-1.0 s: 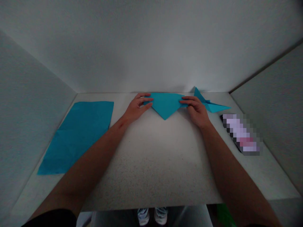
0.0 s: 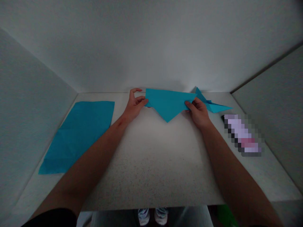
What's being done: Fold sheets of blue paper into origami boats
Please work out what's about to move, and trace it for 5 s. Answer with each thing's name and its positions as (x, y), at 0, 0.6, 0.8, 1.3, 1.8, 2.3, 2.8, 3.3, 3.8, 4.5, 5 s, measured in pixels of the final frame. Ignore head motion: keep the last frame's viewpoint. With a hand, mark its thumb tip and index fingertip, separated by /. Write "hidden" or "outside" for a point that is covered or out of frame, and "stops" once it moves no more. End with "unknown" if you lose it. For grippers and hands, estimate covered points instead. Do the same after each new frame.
left hand: (148, 101)/(142, 93) (151, 103)/(150, 99) (152, 104)/(146, 96) (151, 100)/(148, 98) (149, 99)/(146, 95) (152, 100)/(148, 99) (151, 106)/(151, 99) (153, 101)/(146, 99) (154, 104)/(151, 100) (155, 106)/(154, 103) (157, 112)/(154, 106)
right hand: (184, 102)/(185, 101) (185, 101)/(186, 100) (184, 102)/(185, 101) (188, 102)/(186, 104) (182, 107)/(184, 102) (183, 102)/(185, 103) (181, 107)/(183, 101) (183, 103)/(186, 101) (179, 108)/(183, 103) (181, 103)/(184, 102) (182, 102)/(185, 103)

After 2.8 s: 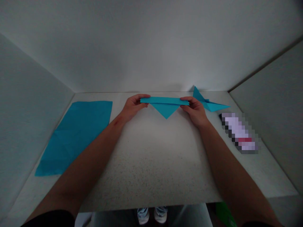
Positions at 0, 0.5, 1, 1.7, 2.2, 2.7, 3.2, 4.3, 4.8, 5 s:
blue origami paper boat: (166, 105) (166, 98) (165, 97) (164, 98) (167, 104) (160, 104) (161, 103) (160, 102) (161, 108) (163, 106)
left hand: (149, 105)/(149, 98) (151, 101)/(144, 99) (152, 103)/(149, 99) (153, 105)/(152, 102) (155, 112)/(152, 105) (153, 107)/(153, 93) (157, 111)/(153, 90) (153, 110)/(154, 99) (157, 109)/(156, 104) (155, 104)/(152, 105)
right hand: (179, 106)/(181, 100) (181, 102)/(184, 100) (177, 107)/(181, 102) (179, 102)/(182, 101) (180, 101)/(183, 102) (164, 116)/(165, 99) (166, 113)/(169, 94) (169, 110)/(171, 99) (169, 110)/(169, 108) (172, 105)/(173, 108)

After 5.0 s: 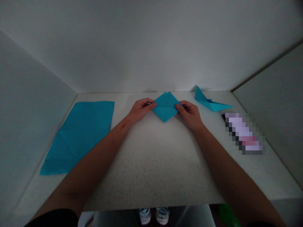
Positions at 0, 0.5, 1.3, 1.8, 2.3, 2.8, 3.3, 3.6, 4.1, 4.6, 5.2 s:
blue origami paper boat: (166, 107) (165, 107) (164, 107) (166, 109) (171, 114) (162, 113) (164, 112) (164, 110) (163, 111) (161, 112) (160, 112)
left hand: (158, 105)/(155, 105) (158, 103)/(152, 106) (159, 107)/(156, 108) (157, 102)/(157, 108) (166, 127)/(164, 116) (167, 127)/(161, 113) (163, 121)/(163, 102) (158, 111)/(161, 103) (155, 108)/(156, 106) (158, 110)/(156, 111) (162, 120)/(156, 106)
right hand: (175, 106)/(175, 108) (173, 108)/(173, 101) (172, 107)/(172, 106) (174, 105)/(176, 105) (164, 121)/(162, 107) (161, 122)/(160, 105) (165, 117)/(164, 104) (170, 112)/(167, 104) (171, 110)/(170, 108) (168, 111)/(168, 112) (162, 118)/(165, 109)

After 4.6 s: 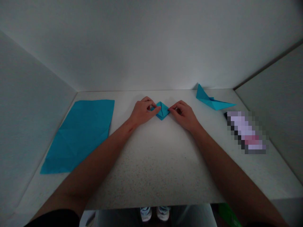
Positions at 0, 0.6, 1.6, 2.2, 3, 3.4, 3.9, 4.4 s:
blue origami paper boat: (162, 110) (161, 110) (161, 114) (162, 112) (163, 108) (166, 99) (167, 96) (164, 108)
left hand: (159, 109)/(156, 109) (163, 118)/(157, 105) (161, 107)/(155, 105) (160, 107)/(159, 101) (158, 102)/(155, 94) (150, 93)/(149, 90) (160, 106)/(155, 99) (163, 109)/(156, 112)
right hand: (169, 110)/(169, 111) (163, 117)/(166, 107) (167, 111)/(170, 114) (168, 109)/(171, 113) (172, 105)/(176, 109) (181, 99)/(184, 103) (183, 99)/(186, 102) (167, 113)/(171, 114)

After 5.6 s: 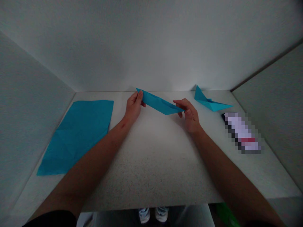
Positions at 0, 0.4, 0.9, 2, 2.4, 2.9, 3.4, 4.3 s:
blue origami paper boat: (159, 104) (157, 107) (203, 106) (209, 111) stops
blue paper sheet: (77, 135) (77, 135) (77, 135) (77, 135) (73, 137) (50, 134) (165, 112) (163, 112)
left hand: (143, 90)/(142, 99) (136, 89)/(141, 93) (135, 89)/(142, 93) (159, 107)/(159, 109) (159, 108)/(159, 110) unknown
right hand: (186, 110)/(171, 103) (170, 109)/(170, 112) (224, 98)/(224, 95) (92, 134)/(103, 120) (96, 134)/(97, 123) (73, 117)/(73, 102) (187, 99)/(189, 98) (176, 106)/(176, 102)

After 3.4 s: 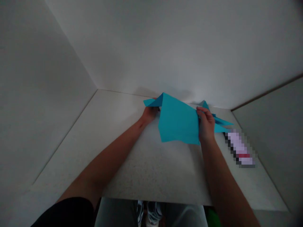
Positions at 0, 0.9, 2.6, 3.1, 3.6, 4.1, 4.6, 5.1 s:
blue paper sheet: (177, 120) (174, 119) (175, 124) (178, 119) (177, 110) (176, 115) (175, 124) (184, 110)
left hand: (160, 100)/(161, 101) (162, 102)/(160, 102) (163, 107)/(160, 108) (164, 103)/(161, 99) (165, 108)/(157, 95) (165, 105)/(161, 101) (167, 114)/(163, 102) (163, 106)/(160, 102)
right hand: (198, 111)/(199, 111) (186, 116)/(186, 113) (191, 117)/(192, 117) (199, 111)/(195, 105) (191, 114)/(188, 109) (189, 120)/(191, 108) (187, 120)/(187, 115) (202, 116)/(201, 116)

